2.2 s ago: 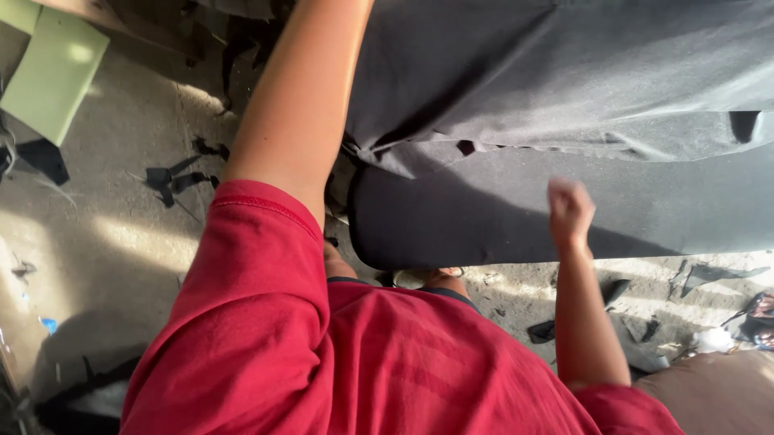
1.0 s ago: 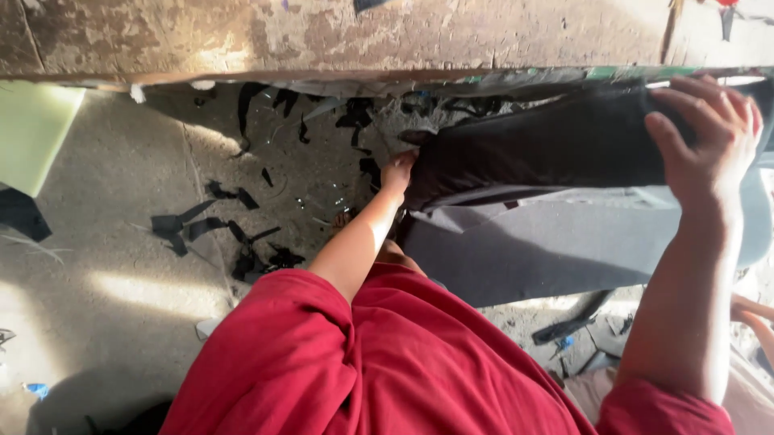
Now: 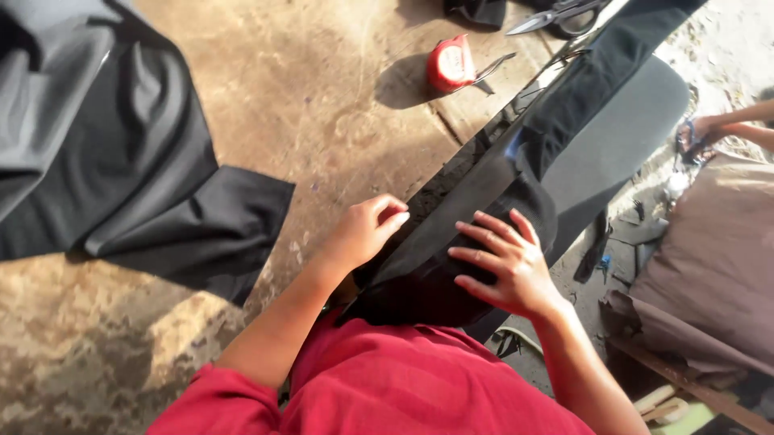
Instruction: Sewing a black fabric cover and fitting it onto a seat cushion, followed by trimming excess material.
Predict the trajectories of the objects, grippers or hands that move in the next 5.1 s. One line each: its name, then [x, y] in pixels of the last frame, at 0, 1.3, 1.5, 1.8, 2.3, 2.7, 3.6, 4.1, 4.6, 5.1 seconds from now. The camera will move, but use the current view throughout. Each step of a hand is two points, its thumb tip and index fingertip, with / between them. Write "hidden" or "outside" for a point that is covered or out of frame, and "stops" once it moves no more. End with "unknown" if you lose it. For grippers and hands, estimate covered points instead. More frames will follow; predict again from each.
seat cushion with black fabric cover: [508, 199] [519, 177] [523, 190] [522, 183] [514, 180] [522, 178] [510, 182] [505, 180] [516, 173] [514, 176]
left hand: [403, 219]/[403, 212] [520, 155]/[519, 142] [571, 162]/[579, 153] [579, 143]/[598, 138] [506, 170]/[514, 164] [512, 162]/[512, 171] [496, 166]/[489, 147] [491, 159]/[488, 142] [494, 156]/[510, 144] [488, 153]/[500, 150]
right hand: [454, 279]/[451, 254] [534, 166]/[540, 156] [538, 171]/[545, 165] [531, 174]/[554, 163] [536, 166]/[540, 156] [515, 164]/[526, 146] [526, 159]/[533, 158] [562, 148]/[566, 140] [531, 147]/[539, 138] [520, 165]/[526, 161]

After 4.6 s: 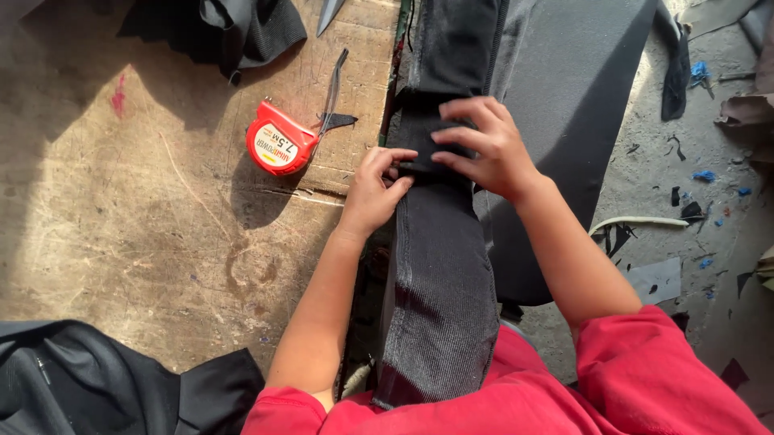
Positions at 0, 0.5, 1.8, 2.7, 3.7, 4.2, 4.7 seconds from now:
left hand: [408, 179]/[415, 156] [400, 181]/[408, 172] [419, 182]/[425, 156] [401, 172]/[409, 158] [418, 170]/[411, 169] [412, 176]/[396, 171] [409, 175]/[387, 170]
right hand: [433, 158]/[436, 142] [438, 180]/[440, 175] [438, 186]/[443, 184] [461, 187]/[461, 181] [447, 179]/[451, 174] [448, 178]/[452, 171] [465, 189]/[469, 183]

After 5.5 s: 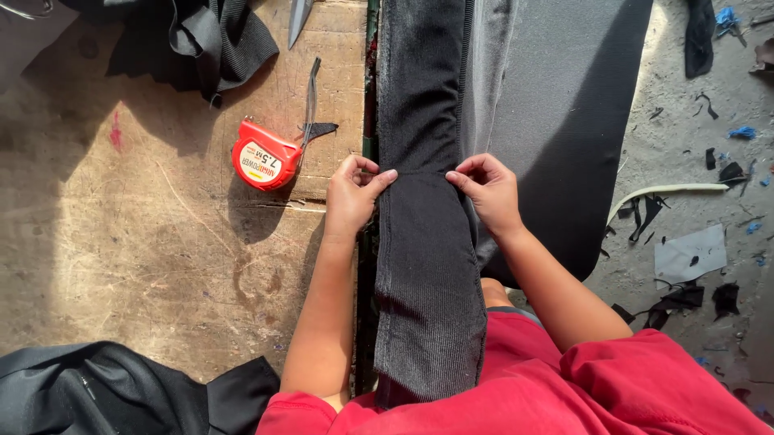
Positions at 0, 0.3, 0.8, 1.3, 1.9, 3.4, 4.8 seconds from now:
seat cushion with black fabric cover: [423, 193] [426, 192] [427, 191] [421, 191] [429, 224] [446, 313] [432, 206]
left hand: [393, 170]/[376, 168] [391, 172]/[378, 171] [388, 174]/[379, 168] [388, 177]/[381, 168] [387, 173]/[384, 163] [344, 399]/[350, 393] [403, 203]/[388, 188]
right hand: [446, 174]/[458, 167] [447, 175]/[436, 174] [432, 175]/[434, 172] [457, 165]/[463, 156] [468, 302]/[444, 269] [443, 333]/[409, 284] [432, 195]/[416, 181]

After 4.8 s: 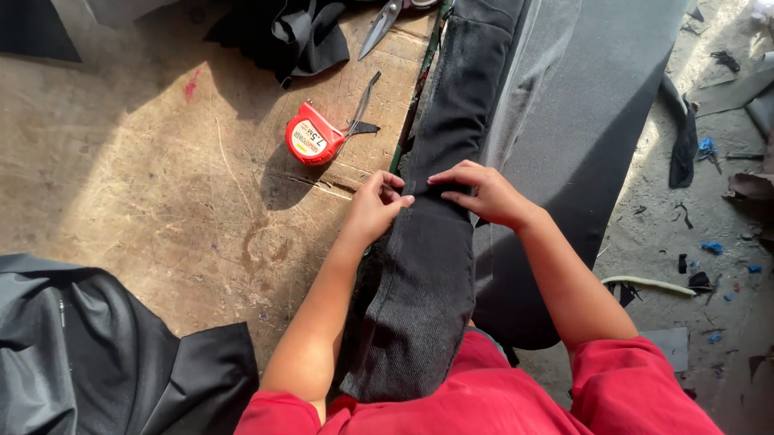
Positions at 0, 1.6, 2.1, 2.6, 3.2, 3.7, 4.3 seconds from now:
seat cushion with black fabric cover: [438, 205] [462, 218] [466, 217] [451, 217] [435, 218] [440, 217] [449, 217]
large scissors with maroon handles: [391, 14] [391, 14] hidden hidden [548, 220] [539, 201] [521, 188]
left hand: [412, 200]/[403, 185] [413, 191]/[406, 191] [409, 190]/[410, 178] [416, 177]/[421, 171] [438, 192]/[428, 165] [430, 191]/[434, 154] [433, 190]/[430, 155]
right hand: [441, 193]/[431, 178] [416, 38]/[407, 22] unknown

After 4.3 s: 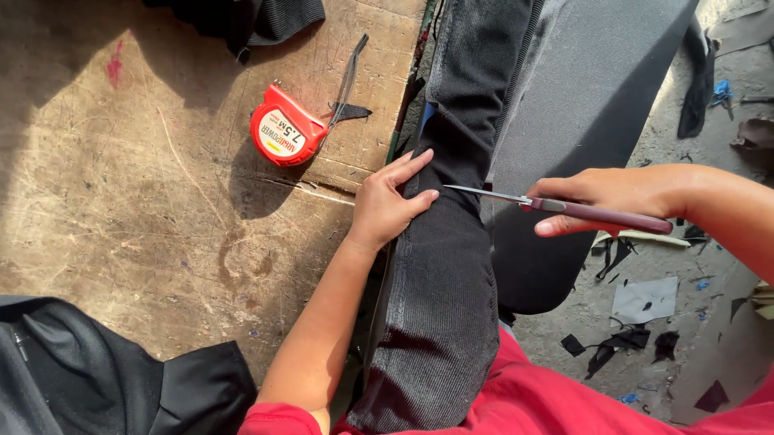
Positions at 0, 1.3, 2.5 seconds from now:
seat cushion with black fabric cover: [450, 205] [434, 212] [436, 292]
large scissors with maroon handles: [550, 205] [581, 299] [672, 411]
left hand: [435, 196]/[430, 151] [337, 333]/[349, 320] [383, 386]/[372, 372]
right hand: [537, 233]/[530, 217] [564, 298]/[565, 282] [653, 408]/[662, 392]

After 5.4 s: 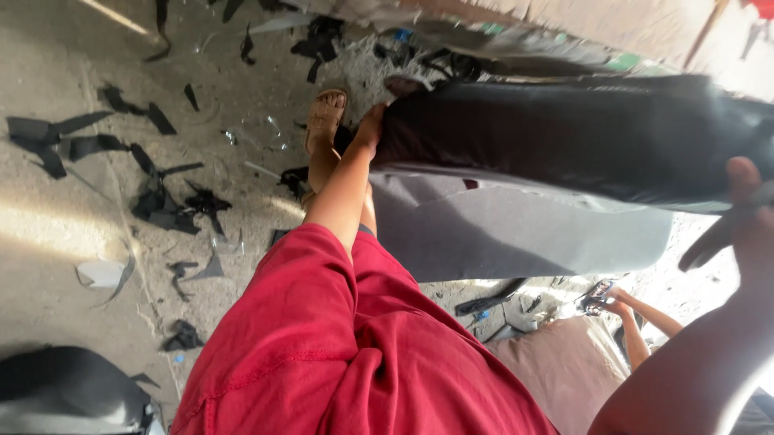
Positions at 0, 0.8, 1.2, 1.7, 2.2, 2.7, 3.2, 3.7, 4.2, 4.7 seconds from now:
seat cushion with black fabric cover: [568, 139] [683, 119] [706, 77] [713, 108] [698, 104] [701, 100] [615, 65] [584, 60] [613, 113] [584, 115]
large scissors with maroon handles: [726, 230] [764, 170] outside outside [767, 150] [769, 147] [753, 151] [730, 143] [659, 137] [633, 81]
left hand: [383, 101]/[391, 107] [569, 43]/[557, 31] [717, 81]/[709, 85] [713, 77]/[687, 82] [716, 73]/[703, 76] [720, 69]/[707, 71] [743, 12]/[741, 30] [723, 46]/outside [527, 163]/[537, 111] [535, 169]/[542, 114]
right hand: [732, 171]/[713, 245] [703, 170]/outside [744, 196]/outside [766, 211]/[768, 154] [769, 222]/[750, 133] [757, 208]/[773, 146] [709, 200]/[712, 143] [666, 166]/[694, 135] [656, 182]/[690, 117] [605, 130]/[655, 89]

